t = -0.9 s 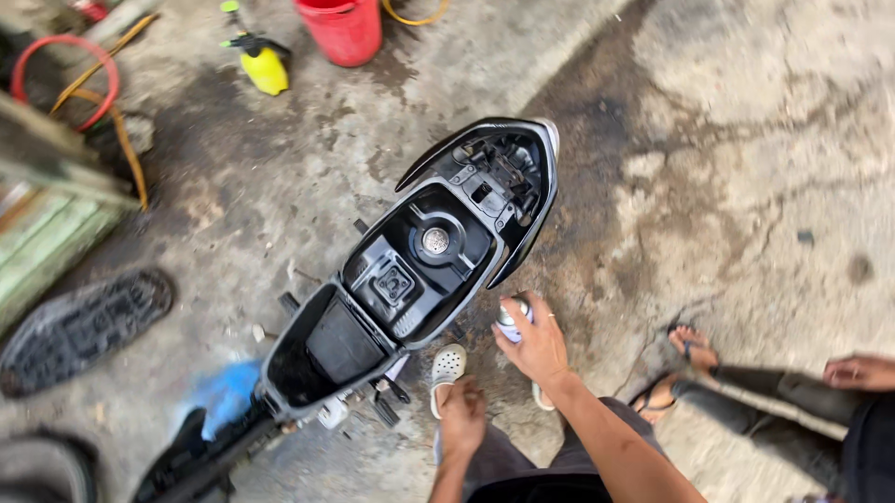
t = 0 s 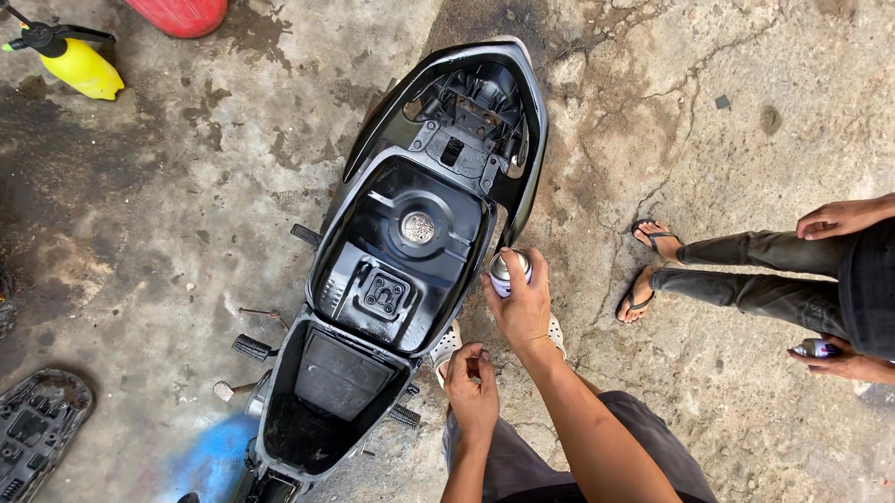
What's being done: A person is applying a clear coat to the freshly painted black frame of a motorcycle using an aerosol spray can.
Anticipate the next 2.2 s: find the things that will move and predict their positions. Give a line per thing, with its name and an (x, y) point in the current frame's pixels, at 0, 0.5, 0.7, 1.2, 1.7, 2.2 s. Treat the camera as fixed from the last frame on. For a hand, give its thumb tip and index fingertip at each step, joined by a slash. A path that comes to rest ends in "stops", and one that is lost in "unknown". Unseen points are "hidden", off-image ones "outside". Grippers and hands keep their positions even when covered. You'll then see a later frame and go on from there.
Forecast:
white and purple aerosol spray can: (509, 274) (514, 248) (522, 240) (547, 208) (522, 204) (464, 227)
left hand: (481, 357)/(481, 347) (487, 363)/(488, 356) (487, 362)/(486, 352) (490, 359)/(490, 350) (473, 334)/(475, 327) (429, 297)/(429, 289)
right hand: (486, 277)/(503, 252) (487, 257)/(504, 228) (481, 237)/(482, 205) (497, 212)/(484, 175) (473, 213)/(458, 176) (445, 196)/(490, 162)

